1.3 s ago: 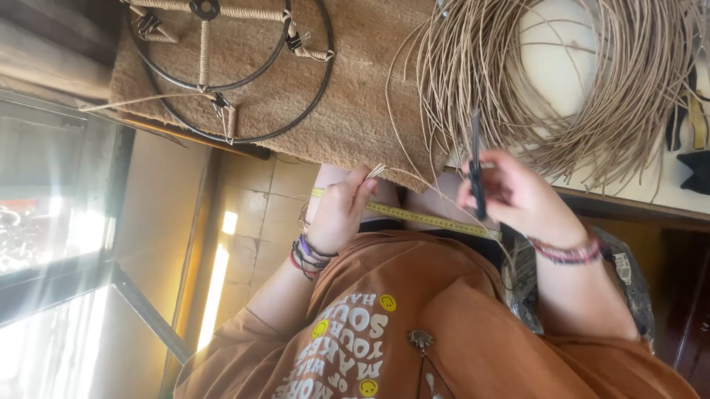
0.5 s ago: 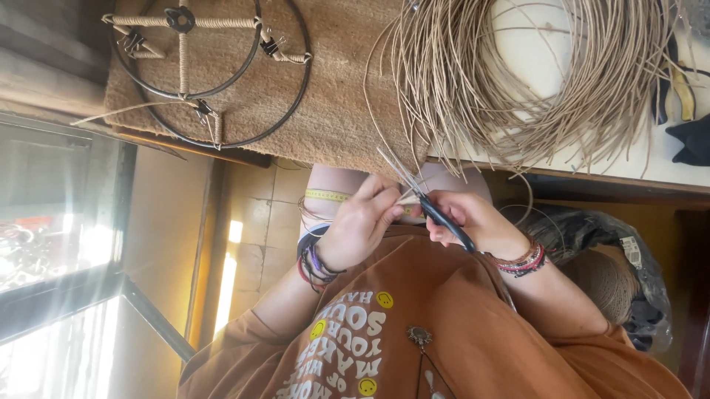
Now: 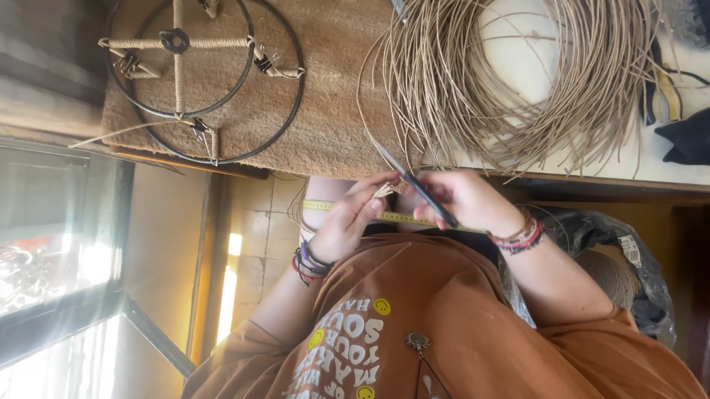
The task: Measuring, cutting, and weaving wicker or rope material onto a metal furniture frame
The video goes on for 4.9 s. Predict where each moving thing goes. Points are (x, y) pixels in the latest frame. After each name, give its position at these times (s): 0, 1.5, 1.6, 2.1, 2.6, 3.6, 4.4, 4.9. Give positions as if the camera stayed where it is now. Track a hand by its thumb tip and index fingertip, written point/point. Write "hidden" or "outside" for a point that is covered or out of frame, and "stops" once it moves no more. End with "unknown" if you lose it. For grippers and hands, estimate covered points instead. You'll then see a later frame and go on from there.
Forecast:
black-handled scissors: (413, 184) (384, 125) (384, 125) (384, 125) (384, 125) (384, 125) (384, 125) (396, 112)
bunch of cut wicker cords: (384, 193) (401, 170) (397, 170) (348, 201) (397, 226) (415, 227) (399, 201) (372, 181)
left hand: (379, 198)/(380, 217) (400, 173)/(418, 190) (394, 167)/(414, 184) (232, 143)/(256, 152) (428, 252)/(439, 212) (413, 231)/(401, 228) (401, 207)/(394, 204) (370, 187)/(373, 202)
right hand: (417, 215)/(411, 193) (412, 202)/(411, 212) (406, 208)/(408, 203) (449, 226)/(449, 240) (434, 240)/(444, 253) (438, 222)/(423, 214) (417, 187)/(404, 179) (419, 138)/(417, 113)

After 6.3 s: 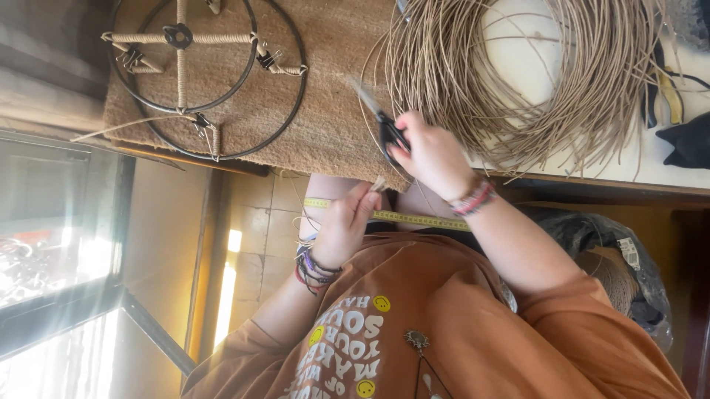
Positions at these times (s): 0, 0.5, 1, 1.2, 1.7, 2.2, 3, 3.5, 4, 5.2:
black-handled scissors: (384, 122) (358, 119) stops
bunch of cut wicker cords: (377, 186) (385, 195) (531, 101) (558, 18) hidden hidden hidden hidden hidden hidden
round metal frame with cord-wrapped spokes: (197, 58) (197, 58) (197, 58) (197, 58) (197, 58) (197, 58) (197, 58) (197, 58) (194, 78) outside
bare round black metal frame: hidden hidden outside outside outside outside outside outside outside (293, 89)
left hand: (373, 193)/(378, 210) (377, 161)/(399, 181) (359, 219)/(362, 210) (364, 177)/(373, 136) (438, 131)/(401, 60) (415, 151)/(424, 111) (321, 140)/(320, 113) (219, 105)/(160, 57) (184, 90)/(175, 103) outside
right hand: (397, 147)/(402, 124) (373, 242)/(382, 264) (583, 161)/(574, 161) (614, 153)/(604, 143) (603, 161)/(593, 96) outside outside outside outside (339, 161)/(304, 138)

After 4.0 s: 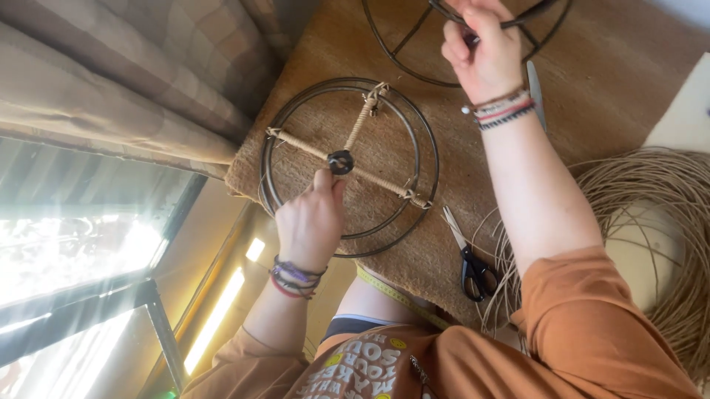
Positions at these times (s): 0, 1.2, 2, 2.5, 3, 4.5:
round metal frame with cord-wrapped spokes: (346, 165) (395, 105) stops
bare round black metal frame: (466, 20) (432, 215) (380, 187) (380, 187) (380, 187) (374, 178)
silver table knife: (536, 98) (536, 98) (536, 98) (536, 98) (515, 112) (490, 182)
small black binder clip: (470, 39) hidden hidden (463, 163) (478, 168) (478, 168)
left hand: (339, 177)/(326, 182) (361, 117)/(372, 110) (313, 249)/(317, 248) (385, 249)/(387, 235) (362, 235)/(363, 237) (314, 181)/(327, 188)
right hand: (471, 7)/outside (444, 287)/(420, 253) (456, 245)/(448, 233) (460, 168)/(462, 153) (518, 138)/(527, 122) (478, 203)/(494, 179)

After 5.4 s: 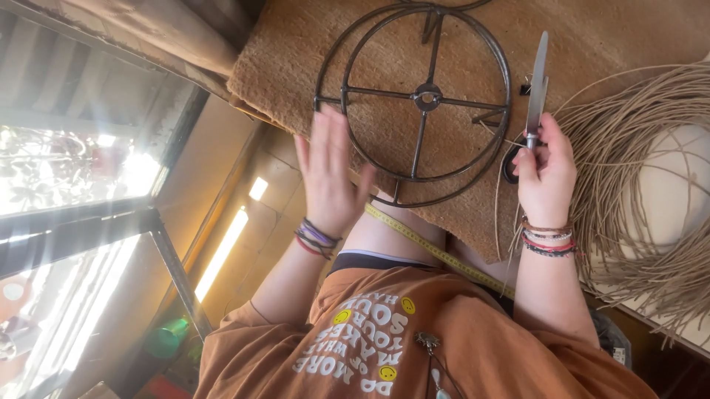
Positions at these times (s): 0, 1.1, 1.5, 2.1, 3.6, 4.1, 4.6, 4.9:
round metal frame with cord-wrapped spokes: (444, 3) (444, 3) (444, 3) outside hidden hidden hidden hidden
bare round black metal frame: (417, 102) (411, 113) (346, 80) stops
silver table knife: (536, 98) (571, 79) (574, 37) (467, 68) stops
long single wicker cord: hidden hidden hidden hidden hidden hidden (510, 378) outside
left hand: (389, 172)/(381, 139) (311, 113)/(324, 91) (419, 161)/(419, 118) (418, 157)/(415, 137) outside outside outside outside
right hand: (523, 154)/(547, 119) (551, 123)/(579, 81) (540, 97)/(541, 61) (484, 17)/(473, 9) (502, 392)/(526, 385) (511, 383)/(520, 377) (509, 390)/(507, 373) outside

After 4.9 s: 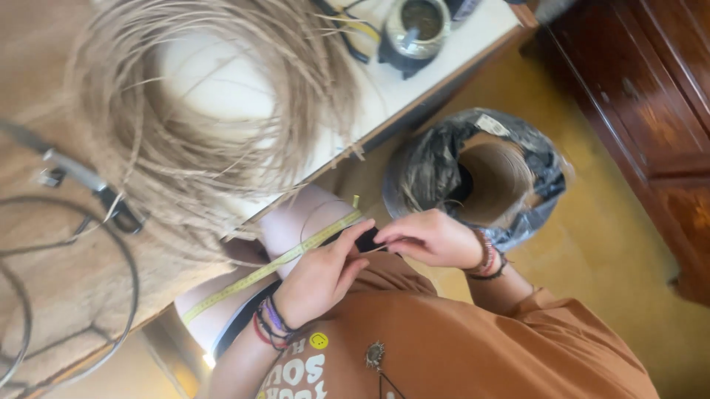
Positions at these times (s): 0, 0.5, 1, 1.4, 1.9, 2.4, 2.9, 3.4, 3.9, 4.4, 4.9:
long single wicker cord: (375, 249) (226, 268) (221, 311) (185, 309) (199, 311) (214, 299) (143, 347) (192, 303) (195, 300) (198, 309) (183, 307)
left hand: (361, 262)/(369, 222) (142, 342)/(148, 335) (212, 331)/(213, 313) (145, 358)/(141, 353) (173, 342)/(180, 347) (199, 326)/(198, 322) outside (202, 327)/(192, 302) (201, 322)/(178, 303) (190, 329)/(145, 300) (163, 330)/(177, 308)
right hand: (392, 248)/(381, 240) (317, 208)/(311, 209) (235, 293)/(230, 298) (231, 261)/(221, 261) (222, 277)/(224, 279) (230, 278)/(227, 278) (203, 294)/(192, 296) (200, 298)/(199, 298) (209, 290)/(210, 288) (216, 290)/(220, 286) (200, 287)/(206, 285)

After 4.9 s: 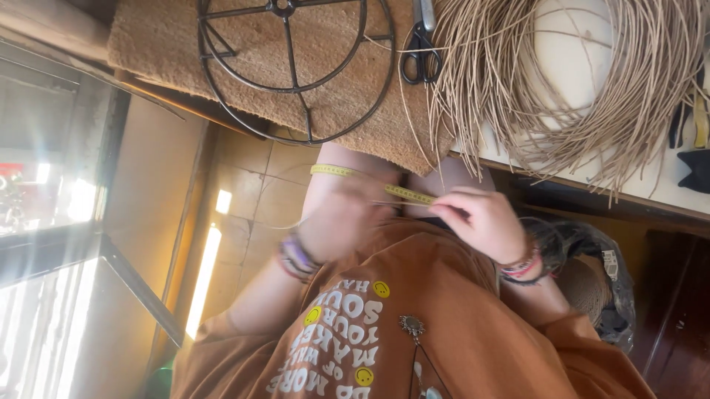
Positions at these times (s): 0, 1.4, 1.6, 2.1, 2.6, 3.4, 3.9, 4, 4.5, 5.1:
black-handled scissors: (419, 44) (491, 188) (478, 238) (458, 238) (475, 135) (457, 90) stops
long single wicker cord: (405, 204) (400, 184) (402, 167) (428, 224) (404, 210) (452, 183) (455, 187) (442, 191) (450, 238) (419, 248)
left hand: (384, 203)/(395, 197) (391, 190)/(396, 207) (381, 176)/(398, 192) (414, 242)/(417, 258) (387, 226)/(386, 243) (440, 191)/(458, 192) (447, 204)/(458, 200) (440, 199)/(448, 197) (450, 249)/(471, 204) (347, 230)/(342, 171)
right hand: (436, 209)/(434, 209) (480, 220)/(475, 193) (469, 263)/(461, 232) (452, 263)/(439, 243) (470, 167)/(488, 127) (451, 211)/(434, 204) (448, 210)/(435, 234) (448, 215)/(445, 241) (452, 232)/(453, 238) (519, 246)/(510, 244)

